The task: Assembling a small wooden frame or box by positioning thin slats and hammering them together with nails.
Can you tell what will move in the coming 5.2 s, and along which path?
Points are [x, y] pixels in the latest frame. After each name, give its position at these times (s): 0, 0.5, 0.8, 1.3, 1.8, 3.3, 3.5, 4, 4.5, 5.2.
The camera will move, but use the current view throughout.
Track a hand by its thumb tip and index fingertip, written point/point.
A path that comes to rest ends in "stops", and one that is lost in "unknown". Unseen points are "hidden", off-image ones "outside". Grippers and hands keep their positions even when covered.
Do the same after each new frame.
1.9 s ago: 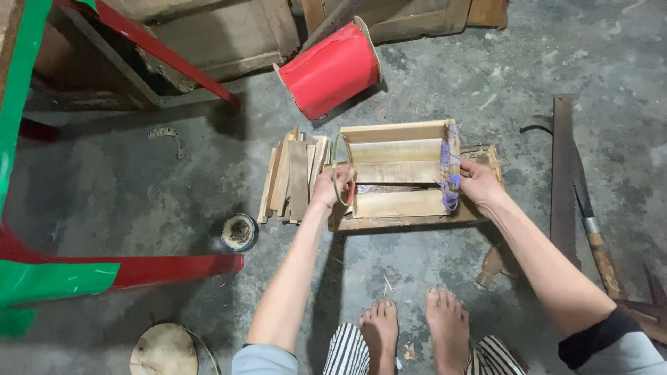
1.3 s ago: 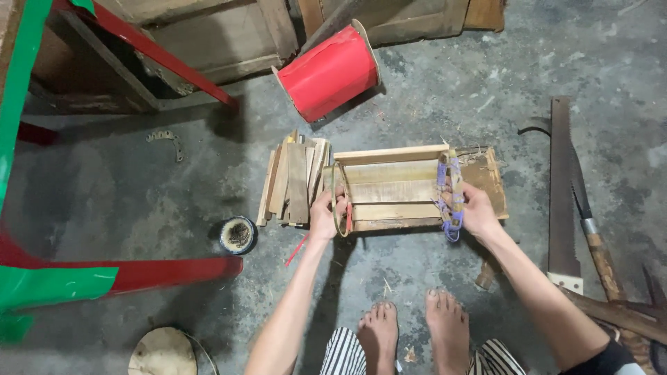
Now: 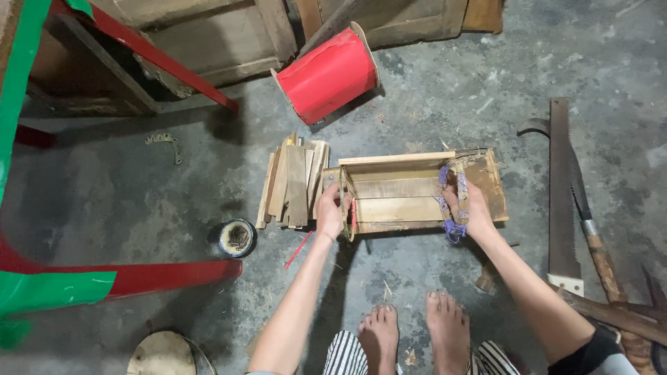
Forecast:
left hand: [346, 199]/[345, 186] [347, 196]/[346, 184] [345, 197]/[345, 187] [348, 199]/[346, 194] [349, 202]/[347, 196] stops

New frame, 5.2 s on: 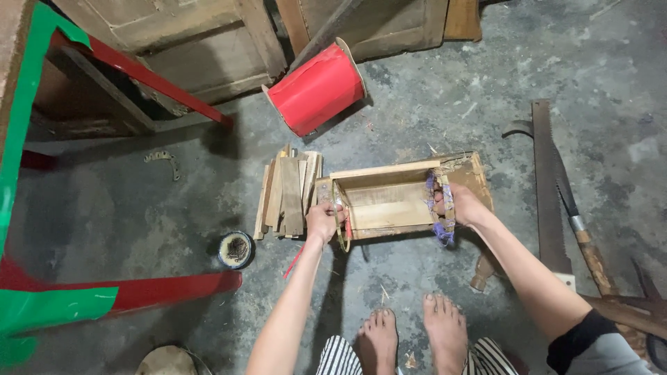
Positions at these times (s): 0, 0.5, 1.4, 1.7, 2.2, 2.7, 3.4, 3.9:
left hand: [346, 214]/[340, 208] [345, 214]/[341, 207] [342, 211]/[337, 206] [340, 199]/[325, 167] [348, 200]/[337, 172] [345, 189]/[336, 169] [308, 233]/[312, 226] [428, 231]/[430, 216]

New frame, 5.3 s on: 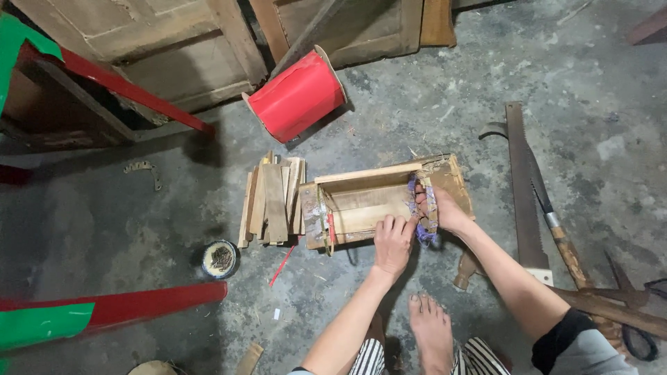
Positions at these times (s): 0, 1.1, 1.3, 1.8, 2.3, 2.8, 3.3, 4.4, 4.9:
claw hammer with wooden handle: [467, 266] [467, 266] [467, 266] [469, 263] [491, 242] [443, 190] [422, 204] [421, 201] [436, 191]
right hand: [421, 208]/[415, 192] [416, 200]/[416, 195] [438, 204]/[427, 189] [496, 288]/[500, 265] [508, 272]/[512, 260] [456, 226]/[459, 204] [435, 234]/[426, 216] [439, 232]/[430, 211] [445, 225]/[441, 204]

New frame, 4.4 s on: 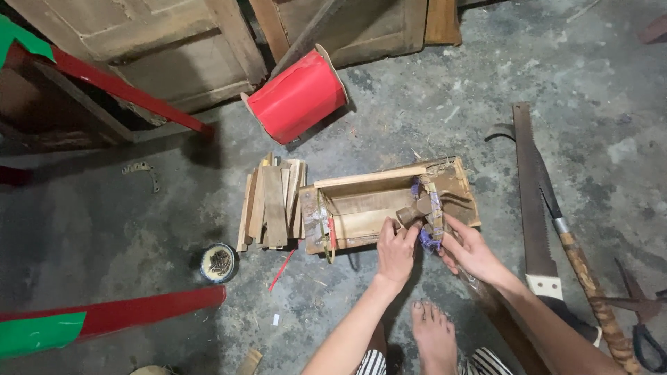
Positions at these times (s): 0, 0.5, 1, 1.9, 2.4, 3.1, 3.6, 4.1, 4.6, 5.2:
claw hammer with wooden handle: [426, 205] [442, 195] [457, 200] [459, 204] [460, 204] [461, 203] [464, 201] [447, 198] [440, 200] [441, 200]
left hand: [411, 232]/[419, 226] [412, 232]/[419, 226] [411, 231]/[417, 227] [416, 237]/[420, 223] [429, 250]/[422, 224] [428, 248]/[422, 227] [425, 250]/[420, 223] [427, 250]/[420, 222] [427, 251]/[420, 223] [435, 251]/[429, 229]
right hand: [446, 238]/[437, 215] [452, 230]/[448, 209] [468, 233]/[474, 216] [466, 232]/[475, 221] [465, 232]/[476, 220] [465, 232]/[476, 221] [467, 229]/[479, 217] [445, 224]/[459, 207] [445, 231]/[454, 209] [447, 233]/[453, 207]

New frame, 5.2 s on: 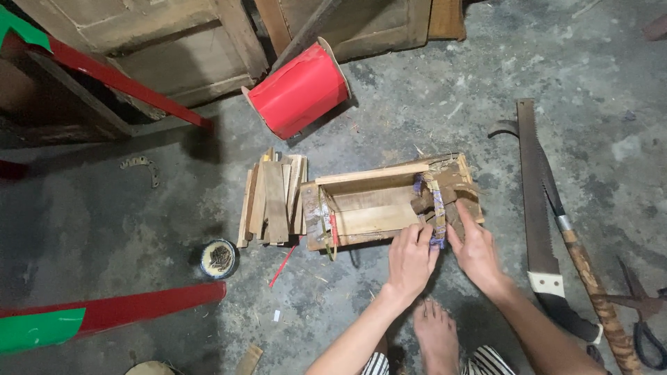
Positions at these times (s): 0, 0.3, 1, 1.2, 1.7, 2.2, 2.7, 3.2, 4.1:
claw hammer with wooden handle: [444, 197] [445, 197] [426, 210] [424, 210] [424, 208] [424, 205] [426, 207] [425, 210] [448, 200]
right hand: [449, 231]/[455, 204] [449, 231]/[455, 204] [448, 232]/[441, 217] [449, 232]/[441, 218] [447, 229]/[439, 217] [450, 228]/[443, 213] [449, 231]/[443, 216] [448, 234]/[440, 219] [460, 228]/[460, 213]

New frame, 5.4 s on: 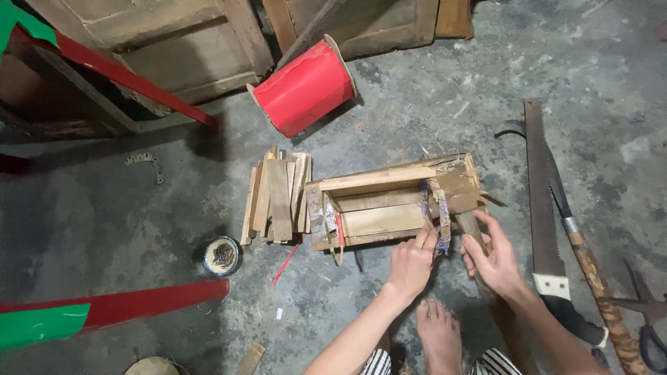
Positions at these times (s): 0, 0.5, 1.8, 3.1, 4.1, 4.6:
claw hammer with wooden handle: [461, 202] [435, 207] [496, 250] [470, 278] stops
right hand: [468, 239]/[475, 213] [455, 237]/[453, 211] [493, 275]/[501, 264] [430, 217]/[428, 212] stops

